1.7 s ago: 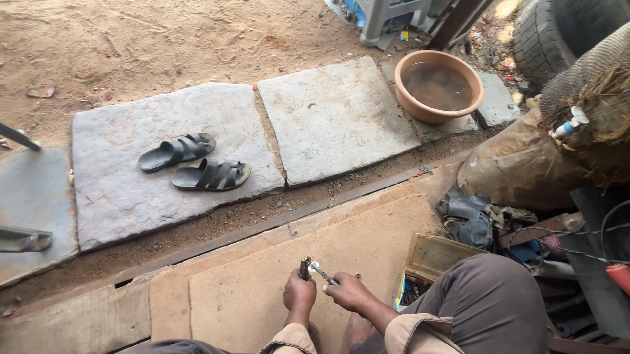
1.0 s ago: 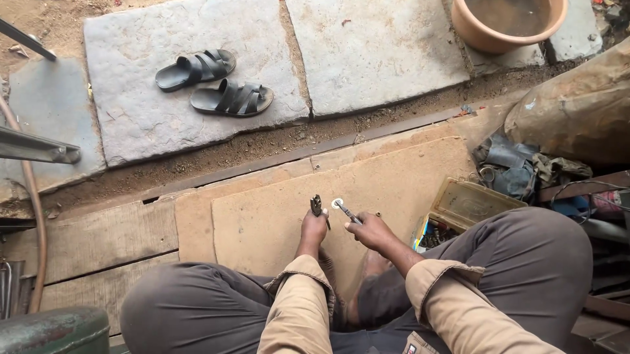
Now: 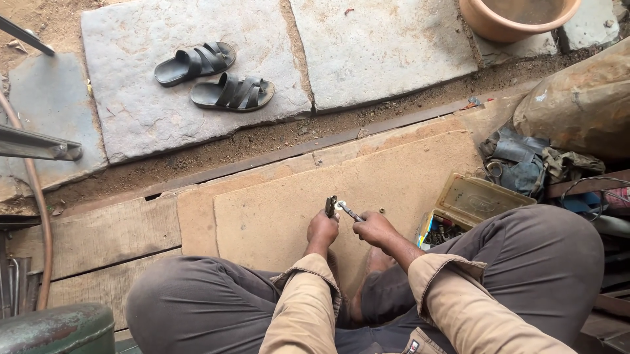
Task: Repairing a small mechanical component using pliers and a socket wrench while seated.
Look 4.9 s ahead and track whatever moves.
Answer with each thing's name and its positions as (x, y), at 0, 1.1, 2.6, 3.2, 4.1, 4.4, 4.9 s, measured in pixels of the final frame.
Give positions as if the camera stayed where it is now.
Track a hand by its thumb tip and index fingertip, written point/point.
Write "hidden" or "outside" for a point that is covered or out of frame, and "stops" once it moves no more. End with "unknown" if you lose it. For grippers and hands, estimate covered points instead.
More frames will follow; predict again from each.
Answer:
dark combination pliers: (330, 208) (332, 211) (364, 217) (361, 209) (363, 213) stops
locking pliers with a white round part in the jaws: (353, 215) (354, 216) (374, 183) (383, 181) (383, 182) (386, 180) (381, 181)
small brass fitting: (333, 200) (334, 201) hidden (363, 193) hidden hidden hidden
left hand: (337, 215)/(331, 215) (340, 217)/(333, 216) (374, 222)/(373, 223) (374, 215)/(371, 219) (376, 221)/(371, 225) (378, 219)/(375, 224) (374, 225)/(370, 226)
right hand: (356, 227)/(359, 230) (357, 226)/(359, 224) (365, 194)/(363, 196) (382, 180)/(374, 189) (375, 198)/(374, 189) (373, 196)/(373, 187) (372, 201)/(371, 191)

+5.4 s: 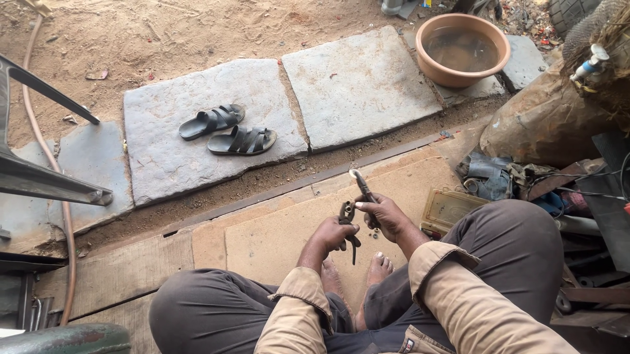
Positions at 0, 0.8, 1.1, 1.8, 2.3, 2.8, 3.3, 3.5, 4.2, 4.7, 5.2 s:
dark combination pliers: (346, 221) (326, 215) (329, 228) (328, 232) (332, 236) (333, 239) (331, 241) (332, 241) (333, 244) stops
locking pliers with a white round part in the jaws: (366, 193) (356, 207) (355, 215) (351, 220) (351, 231) (351, 240) (349, 241) (349, 241) (350, 246) stops
small brass fitting: (348, 207) (322, 203) (326, 217) (329, 224) (334, 231) (335, 235) (333, 236) (334, 236) (335, 238) stops
left hand: (357, 228)/(354, 231) (335, 216)/(336, 221) (336, 228)/(335, 233) (332, 235)/(325, 239) (337, 242)/(328, 242) (335, 243)/(327, 244) (335, 246)/(326, 245) (334, 246)/(326, 246) (336, 249)/(327, 252) stops
right hand: (358, 205)/(357, 201) (351, 221)/(354, 220) (353, 225)/(356, 229) (348, 230)/(353, 234) (348, 240)/(356, 245) (350, 242)/(357, 253) (350, 240)/(353, 252) (349, 240)/(351, 252) (353, 254)/(356, 260) stops

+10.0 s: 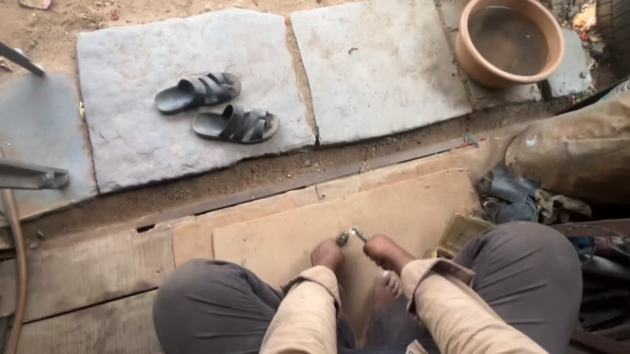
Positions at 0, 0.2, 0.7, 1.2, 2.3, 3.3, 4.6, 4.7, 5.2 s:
dark combination pliers: (341, 240) (339, 233) (322, 229) (335, 232) (356, 218) (338, 228) (336, 228) (334, 226) (334, 223)
locking pliers with a white round part in the jaws: (362, 238) (366, 225) (366, 215) (365, 223) (373, 216) (362, 225) (357, 223) (356, 223) (363, 220)
small brass fitting: hidden hidden (343, 238) (343, 238) hidden (332, 214) stops
left hand: (338, 253)/(335, 249) (340, 245)/(335, 239) (326, 237)/(317, 239) (336, 238)/(335, 241) (335, 235)/(331, 227) (330, 212)/(329, 202) (331, 211)/(331, 201) (330, 208)/(331, 202) (326, 203)/(323, 198)
right hand: (367, 252)/(371, 255) (365, 238)/(368, 241) (364, 231)/(367, 231) (362, 236)/(366, 237) (370, 233)/(372, 227) (360, 248)/(361, 239) (352, 245)/(354, 237) (352, 245)/(353, 238) (347, 244)/(369, 232)

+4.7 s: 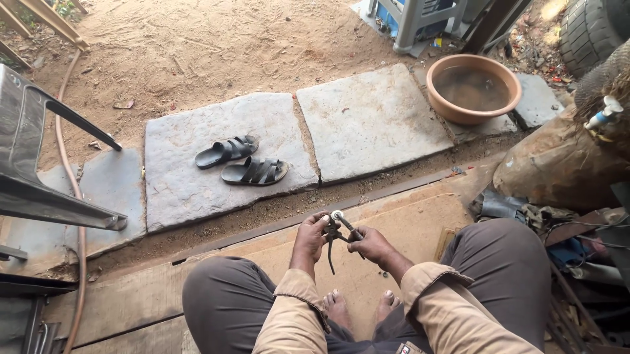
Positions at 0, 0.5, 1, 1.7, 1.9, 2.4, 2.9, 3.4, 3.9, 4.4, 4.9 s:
dark combination pliers: (332, 232) (333, 232) (332, 234) (331, 225) (330, 225) (330, 224) (329, 219) (342, 218) (330, 222) (327, 227) (329, 211)
locking pliers with a white round part in the jaws: (350, 228) (355, 224) (347, 233) (346, 230) (345, 229) (346, 229) (347, 222) (359, 218) (364, 216) (361, 217) (375, 203)
small brass fitting: (326, 218) (327, 223) (329, 227) (324, 217) (322, 215) (323, 216) (323, 207) (335, 200) (322, 205) (321, 211) (326, 188)
left hand: (327, 216)/(328, 213) (326, 217)/(324, 214) (322, 217)/(321, 215) (319, 211)/(322, 213) (313, 210)/(319, 212) (314, 211)/(320, 207) (311, 202)/(324, 200) (342, 215)/(354, 220) (330, 213)/(342, 222) (344, 228)/(342, 227) (348, 224)/(343, 220)
right hand: (348, 248)/(350, 243) (343, 245)/(363, 237) (335, 257)/(355, 237) (339, 254)/(354, 235) (338, 252)/(354, 234) (340, 252)/(354, 233) (335, 246)/(354, 233) (341, 235)/(354, 229) (351, 227)/(361, 230) (354, 226)/(359, 225) (371, 213)/(369, 218)

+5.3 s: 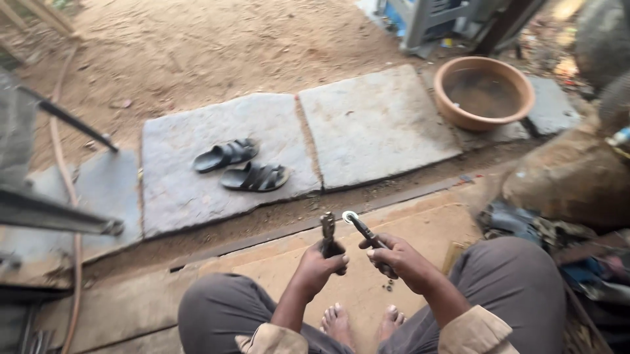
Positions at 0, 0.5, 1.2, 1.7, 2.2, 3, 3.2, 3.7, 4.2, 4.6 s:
dark combination pliers: (329, 240) (330, 242) (343, 244) (355, 264) (355, 264) (352, 265) (355, 266) (351, 267) (366, 249) (371, 247)
locking pliers with a white round part in the jaws: (368, 234) (362, 242) (381, 228) (367, 224) (369, 223) (368, 226) (367, 227) (371, 237) (386, 230) (395, 234)
small brass fitting: (327, 217) (331, 221) (349, 223) hidden hidden hidden hidden hidden hidden hidden
left hand: (345, 257)/(342, 254) (348, 260)/(343, 254) (353, 261)/(347, 258) (362, 275)/(366, 281) (357, 278)/(366, 284) (360, 276)/(365, 281) (361, 280)/(363, 287) (356, 289)/(350, 287) (357, 274)/(343, 226) (332, 246)/(349, 221)
right hand: (370, 254)/(362, 248) (368, 259)/(358, 257) (372, 242)/(377, 245) (361, 232)/(354, 236) (370, 236)/(360, 239) (363, 236)/(360, 243) (365, 233)/(362, 245) (362, 247)/(363, 256) (374, 235)/(374, 244) (385, 235)/(382, 244)

